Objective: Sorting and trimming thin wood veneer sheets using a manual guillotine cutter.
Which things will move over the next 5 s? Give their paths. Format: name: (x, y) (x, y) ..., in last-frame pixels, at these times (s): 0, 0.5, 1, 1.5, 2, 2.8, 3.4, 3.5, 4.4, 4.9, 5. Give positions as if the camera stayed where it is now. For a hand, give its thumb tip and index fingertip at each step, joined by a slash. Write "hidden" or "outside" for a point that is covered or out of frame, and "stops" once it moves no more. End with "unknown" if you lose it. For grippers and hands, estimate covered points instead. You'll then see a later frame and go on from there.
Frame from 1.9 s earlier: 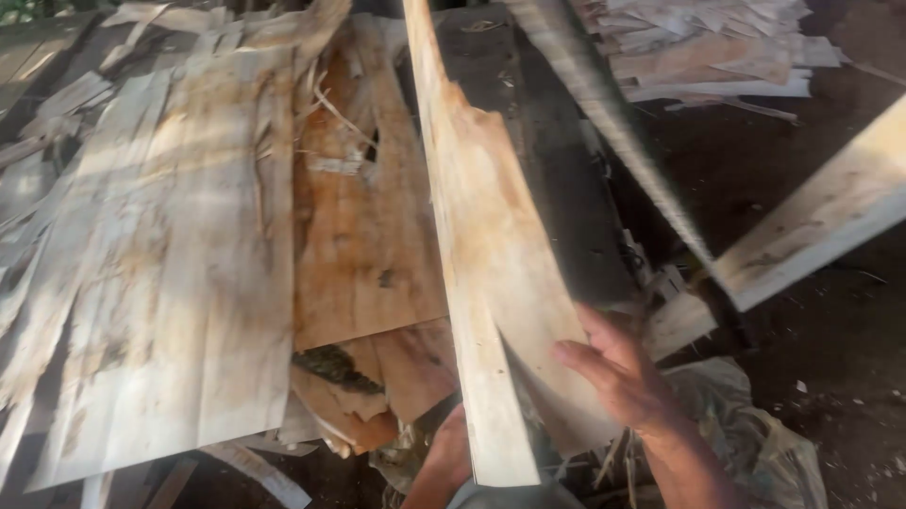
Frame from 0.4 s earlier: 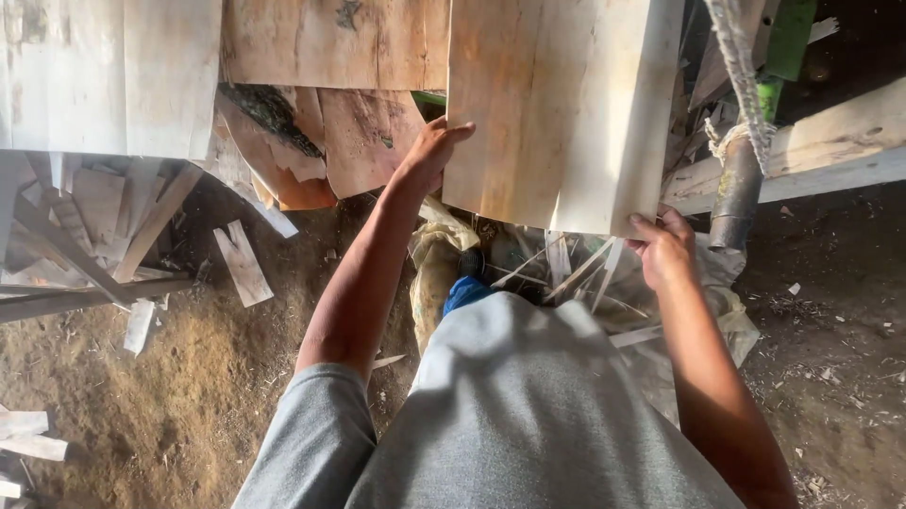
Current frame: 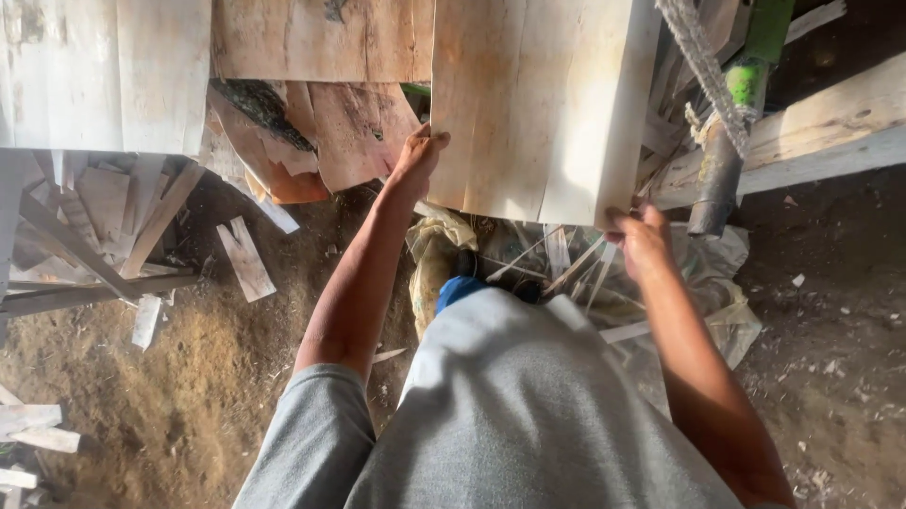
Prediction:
long pale veneer sheet: (538, 92) (538, 96) (532, 71) outside outside outside outside outside outside outside outside
green guillotine blade arm with handle: (757, 49) (757, 49) (757, 49) (757, 49) (757, 49) outside outside outside outside outside outside
left hand: (447, 136)/(443, 124) (453, 129)/(454, 118) (439, 134)/(438, 129) (468, 150)/(463, 126) (485, 165)/(486, 136) (497, 137)/(504, 132) (518, 64)/(517, 33) (515, 71)/(509, 41) (519, 81)/(519, 51) (525, 62)/(524, 37) (534, 46)/(533, 19)
right hand: (613, 210)/(617, 197) (604, 214)/(606, 204) (615, 218)/(615, 203) (615, 209)/(631, 193) (647, 246)/(645, 238) (710, 173)/(720, 148) (720, 163)/(735, 129) (730, 166)/(749, 132) (661, 194)/(689, 171) (677, 205)/(692, 172) (667, 193)/(692, 174)

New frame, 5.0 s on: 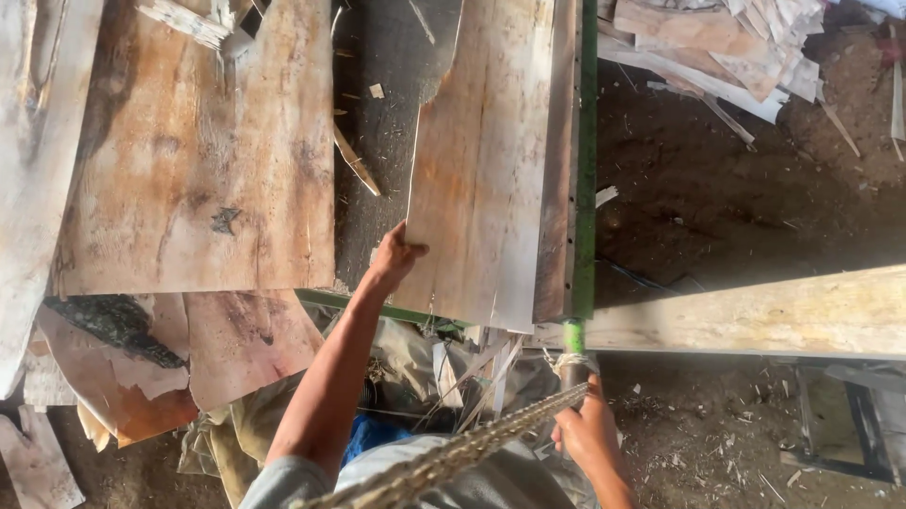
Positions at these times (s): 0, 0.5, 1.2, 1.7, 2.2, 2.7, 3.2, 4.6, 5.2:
long pale veneer sheet: (481, 156) (484, 158) (472, 173) (452, 205) (439, 201) (452, 170) (482, 156) (464, 129) (546, 101)
green guillotine blade arm with handle: (578, 167) (579, 167) (622, 194) (626, 234) (640, 135) stops
narrow veneer strip: hidden hidden hidden hidden (490, 322) (569, 261) (661, 214) (311, 133) (311, 133)
left hand: (427, 249)/(424, 225) (426, 241)/(427, 211) (404, 273)/(403, 247) (376, 304)/(346, 260) (462, 336)/(447, 286) (454, 337)/(445, 286) (488, 308)/(472, 281) (431, 334)/(432, 302) (532, 344)/(521, 288)
right hand: (554, 401)/(570, 378) (548, 398)/(560, 379) (562, 406)/(574, 389) (581, 414)/(569, 392) (509, 351)/(509, 340) (563, 409)/(556, 405) (662, 352)/(655, 346) (487, 334)/(495, 316) (514, 315)/(509, 306)

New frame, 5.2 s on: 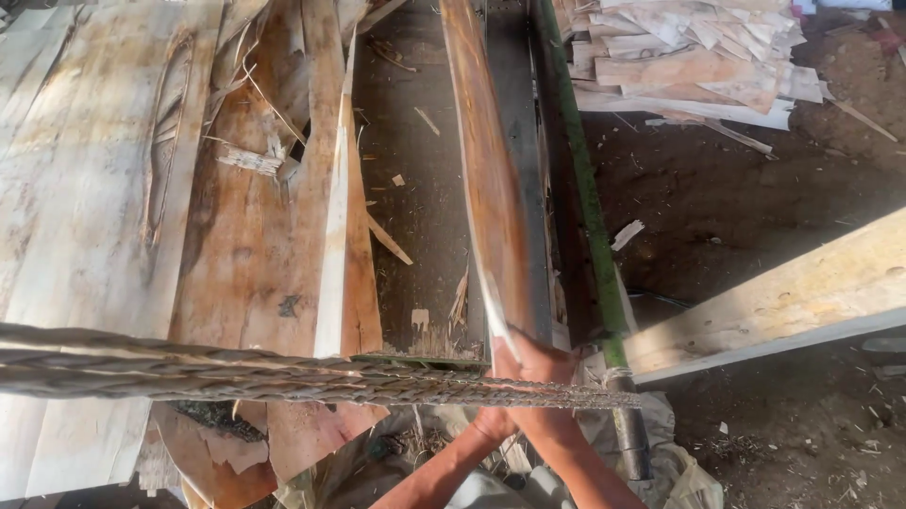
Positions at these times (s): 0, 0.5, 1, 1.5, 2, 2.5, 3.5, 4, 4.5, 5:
long pale veneer sheet: (488, 177) (481, 215) (487, 224) (499, 234) (496, 217) (499, 226) (473, 248) (446, 249) (451, 264) (460, 216)
green guillotine blade arm with handle: (578, 184) (578, 184) (578, 184) (578, 184) (549, 188) (551, 204) (580, 239) (607, 256) (532, 213) (532, 213)
left hand: (521, 369)/(508, 324) (433, 377)/(438, 349) (429, 370)/(448, 367) (460, 395)/(459, 395) (467, 362)/(453, 341) (468, 345)/(466, 320) (439, 355)/(431, 335) (436, 416)/(438, 398) (427, 409)/(428, 401) (474, 368)/(441, 340)
right hand: (494, 342)/(492, 336) (516, 407)/(530, 381) (556, 417)/(576, 415) (623, 420)/(606, 406) (585, 418)/(598, 384) (590, 425)/(606, 401) (590, 412)/(602, 390) (602, 436)/(575, 396) (498, 449)/(493, 425) (499, 423)/(501, 400)

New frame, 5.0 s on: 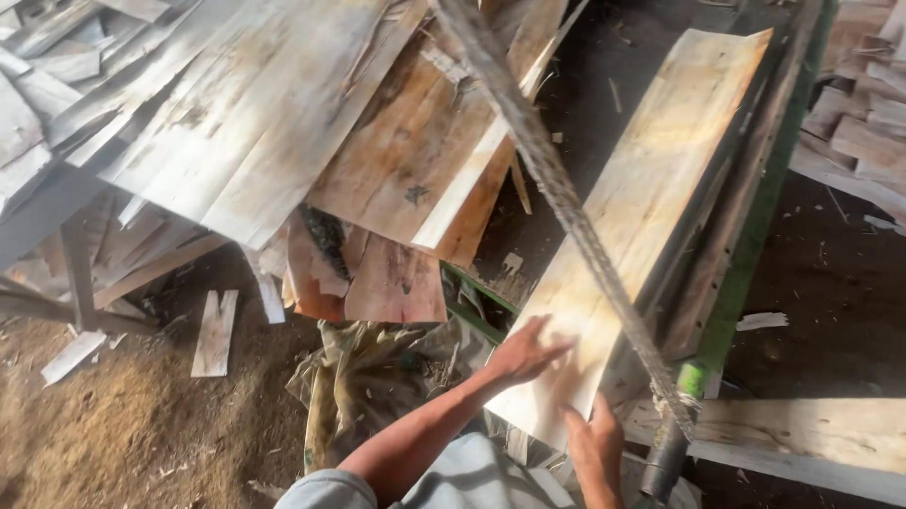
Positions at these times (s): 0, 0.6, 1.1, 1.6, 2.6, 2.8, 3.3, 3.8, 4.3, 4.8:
long pale veneer sheet: (637, 219) (568, 257) (502, 235) (343, 83) (316, 119) (309, 117) (174, 123) outside hidden hidden
narrow veneer strip: (481, 163) (481, 163) (481, 163) (481, 163) (481, 163) (481, 163) (481, 163) (481, 163) (481, 163) (550, 185)
left hand: (571, 350)/(546, 314) (527, 312)/(526, 278) (460, 301)/(473, 276) (251, 158)/(265, 137) (247, 236)/(256, 248) (270, 240)/(267, 241) (186, 247)/(192, 237) outside (285, 270)/(286, 254) (428, 292)/(433, 255)
right hand: (565, 407)/(575, 392) (547, 383)/(566, 373) (494, 346)/(487, 317) (376, 193)/(387, 176) (317, 201)/(325, 184) (320, 206)/(323, 185) (241, 190)/(241, 171) (119, 114)/(126, 104) (408, 262)/(428, 238) (500, 275)/(534, 268)

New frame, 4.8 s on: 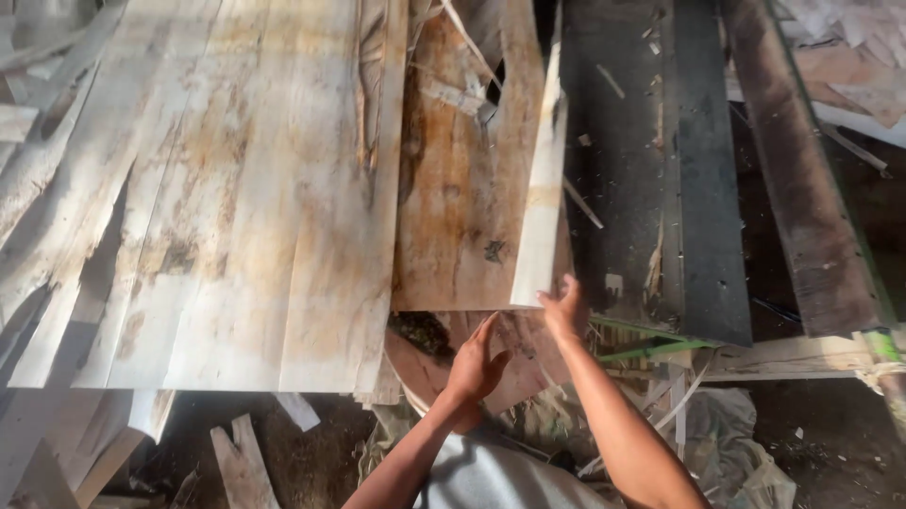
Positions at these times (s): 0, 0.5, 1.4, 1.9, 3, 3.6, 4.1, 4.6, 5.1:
green guillotine blade arm with handle: (800, 170) (800, 170) (800, 170) (800, 170) (780, 238) (751, 232) (743, 224) (743, 224) hidden
narrow veneer strip: (545, 184) (598, 202) (608, 327) (585, 312) (612, 251) (585, 233) (619, 308) (604, 313) (421, 318)
left hand: (509, 354)/(494, 312) (553, 340)/(551, 315) (474, 362)/(477, 371) (502, 288)/(490, 301) (546, 215)/(538, 223) (525, 250)/(523, 264) (540, 366)/(541, 372) (527, 386)/(528, 388) (443, 414)/(435, 394)
right hand: (540, 293)/(568, 274) (558, 348)/(552, 339) (597, 351)/(586, 354) (701, 382)/(669, 373) (818, 401)/(790, 403) (740, 421)/(746, 414) (658, 367)/(638, 355) (622, 322)/(610, 315) (480, 304)/(470, 306)

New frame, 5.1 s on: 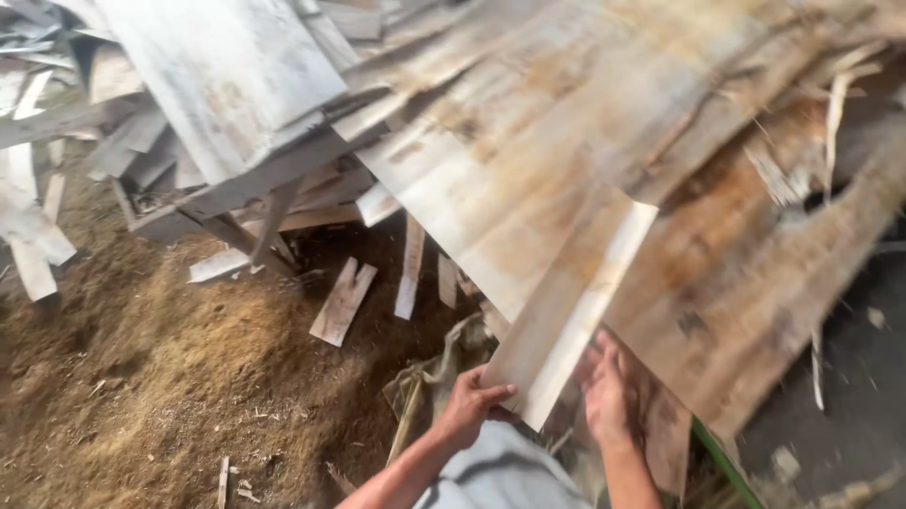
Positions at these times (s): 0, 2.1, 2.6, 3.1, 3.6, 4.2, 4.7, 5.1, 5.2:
narrow veneer strip: (573, 308) hidden (378, 9) stops
wide cracked veneer sheet: (573, 120) (568, 154) (558, 144) (543, 145) (580, 170) (626, 304) (636, 325) (649, 331) (644, 324)
left hand: (516, 388)/(521, 372) (503, 298)/(504, 309) (563, 325)/(558, 336) (423, 243)/(435, 254) (448, 258)/(460, 267) (474, 399)/(485, 408) (478, 258)/(469, 219) (469, 244)/(466, 238) (467, 242)/(464, 236)
right hand: (612, 355)/(600, 351) (781, 360)/(797, 367) (609, 288)/(595, 292) (584, 270)/(601, 273) (635, 353)/(645, 337) outside outside outside outside

